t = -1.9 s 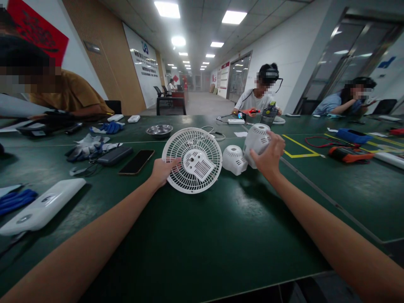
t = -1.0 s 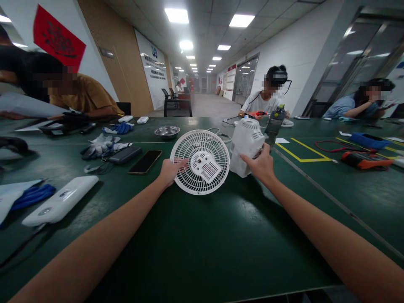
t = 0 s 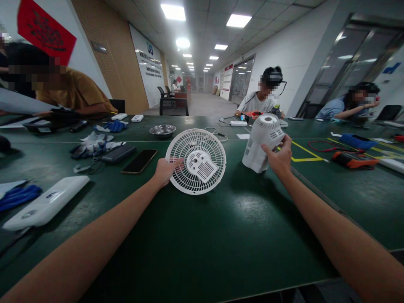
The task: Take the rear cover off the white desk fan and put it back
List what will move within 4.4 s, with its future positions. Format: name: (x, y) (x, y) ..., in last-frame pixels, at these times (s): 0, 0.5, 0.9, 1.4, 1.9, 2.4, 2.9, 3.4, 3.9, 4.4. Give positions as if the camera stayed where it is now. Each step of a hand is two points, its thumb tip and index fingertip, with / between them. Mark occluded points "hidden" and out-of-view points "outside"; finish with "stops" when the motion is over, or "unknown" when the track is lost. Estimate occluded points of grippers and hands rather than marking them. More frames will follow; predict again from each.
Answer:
white fan grille with motor: (196, 162) (197, 161) (197, 161) (195, 162) (198, 170) (195, 179) stops
white vented motor cover: (269, 132) (232, 153) (230, 156) (226, 155) stops
left hand: (184, 159)/(182, 160) (184, 158)/(182, 160) (181, 155)/(182, 159) (177, 152)/(179, 158) (164, 146)/(180, 158) (182, 162)/(187, 162) stops
right hand: (264, 145)/(282, 133) (229, 163)/(239, 153) (227, 166)/(236, 156) (216, 165)/(207, 166) unknown

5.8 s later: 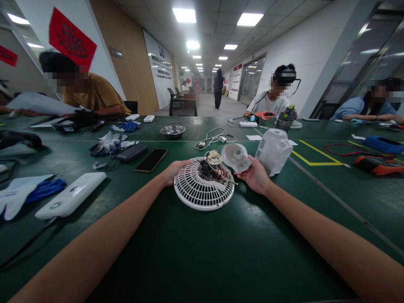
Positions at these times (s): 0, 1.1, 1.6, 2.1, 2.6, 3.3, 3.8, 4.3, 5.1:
white fan grille with motor: (204, 181) (204, 181) (207, 185) (206, 190) (206, 190) (206, 190) (211, 185) (230, 156) (216, 171)
white vented motor cover: (237, 157) (237, 155) (221, 157) (218, 161) (218, 167) (218, 168) (221, 164) (243, 153) (246, 156)
left hand: (191, 163)/(196, 163) (192, 163)/(196, 164) (196, 162)/(198, 165) (206, 166)/(210, 158) (207, 181)/(210, 166) (206, 169)/(208, 157) (207, 176)/(209, 160) (190, 149)/(200, 153) (202, 163)/(200, 164)
right hand: (248, 157)/(241, 159) (249, 155)/(242, 158) (226, 173)/(237, 148) (224, 177)/(228, 151) (223, 184)/(226, 155) (223, 186)/(223, 157) (221, 184)/(229, 152) (246, 158)/(237, 158) (242, 160)/(247, 152)

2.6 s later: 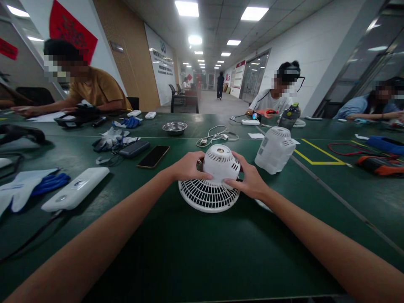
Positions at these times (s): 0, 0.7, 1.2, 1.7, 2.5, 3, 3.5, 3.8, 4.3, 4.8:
white fan grille with motor: (210, 187) (210, 187) (214, 182) (234, 153) (219, 168) (209, 163) stops
stack of white motor covers: (275, 150) (275, 150) (275, 150) (275, 150) (275, 150) (275, 150) (276, 148) (280, 127) (275, 139) (278, 142)
white vented motor cover: (221, 164) (221, 165) (223, 161) (245, 151) (248, 153) (247, 159) (250, 160) (250, 160) hidden hidden
left hand: (210, 178)/(213, 163) (209, 166)/(211, 154) (210, 173)/(211, 157) (193, 146)/(202, 150) (204, 160)/(202, 161) (198, 158)/(195, 160) stops
right hand: (226, 180)/(229, 152) (225, 183)/(226, 155) (224, 181)/(232, 149) (249, 155)/(239, 155) (245, 158)/(250, 150) (250, 160)/(255, 145) (269, 156)/(287, 148) (268, 143)/(292, 135) (268, 148)/(288, 139) unknown

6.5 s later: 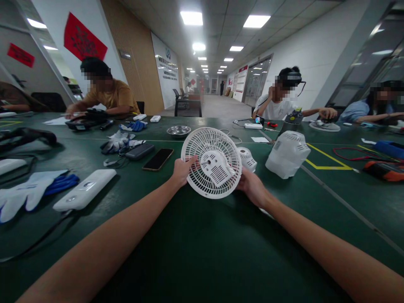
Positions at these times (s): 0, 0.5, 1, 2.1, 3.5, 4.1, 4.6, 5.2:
white fan grille with motor: (211, 163) (224, 162) (213, 179) (215, 180) (219, 191) stops
white vented motor cover: (247, 160) (247, 160) (247, 160) (248, 158) (228, 166) (227, 169) stops
left hand: (198, 156)/(197, 159) (199, 156)/(199, 160) (195, 159)/(204, 163) (200, 163)/(205, 164) (216, 181)/(217, 162) (219, 184)/(220, 163) (216, 181)/(220, 162) (223, 191)/(222, 148)
right hand: (241, 164)/(231, 167) (242, 167)/(236, 164) (228, 182)/(230, 164) (258, 158)/(253, 159) (230, 182)/(236, 153) (230, 185)/(234, 156) (230, 186)/(236, 156) (234, 190)/(234, 154)

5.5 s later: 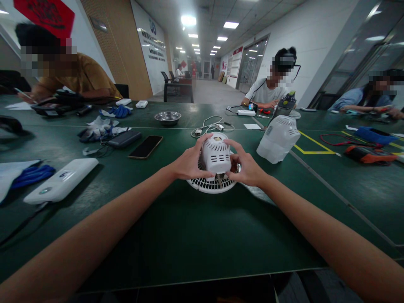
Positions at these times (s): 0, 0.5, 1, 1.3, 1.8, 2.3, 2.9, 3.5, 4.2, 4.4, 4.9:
white fan grille with motor: (211, 174) (211, 174) (211, 174) (210, 166) (213, 149) (215, 153) (203, 148) stops
stack of white motor covers: (278, 140) (278, 140) (278, 140) (278, 140) (278, 140) (278, 140) (278, 140) (283, 122) (259, 131) (272, 131) (273, 131)
white vented motor cover: (217, 154) (217, 155) (221, 149) (222, 148) (232, 143) (239, 146) (246, 150) (246, 150) (246, 150) hidden hidden
left hand: (212, 177)/(213, 134) (211, 181)/(212, 135) (203, 151)/(201, 133) (188, 141)/(193, 145) (198, 148)/(198, 147) (201, 150)/(198, 150) (191, 148)/(187, 147) stops
right hand: (226, 174)/(224, 141) (227, 174)/(224, 140) (226, 168)/(231, 134) (226, 167)/(234, 136) (235, 149)/(223, 153) unknown

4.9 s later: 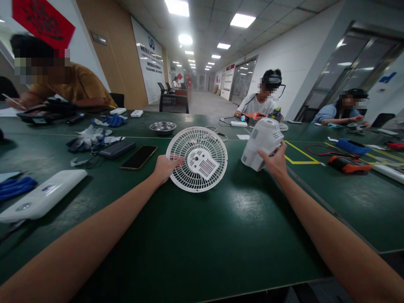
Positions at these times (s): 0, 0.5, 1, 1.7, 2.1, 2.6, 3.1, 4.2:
white fan grille with motor: (197, 159) (197, 159) (197, 160) (198, 159) (198, 160) (201, 163) (200, 174) (197, 180)
white vented motor cover: hidden (271, 134) (271, 133) (232, 155) (229, 155) (227, 154) stops
left hand: (185, 159)/(182, 158) (185, 158)/(182, 157) (185, 158)/(182, 157) (185, 158)/(182, 158) (185, 156)/(181, 157) (183, 156)/(181, 157) (175, 148)/(186, 160) (186, 161)/(189, 160)
right hand: (258, 152)/(277, 140) (266, 148)/(282, 136) (266, 149)/(287, 134) (229, 165)/(238, 156) (229, 163)/(233, 153) (221, 166)/(213, 164) (219, 174)/(223, 163) (226, 166)/(233, 150)

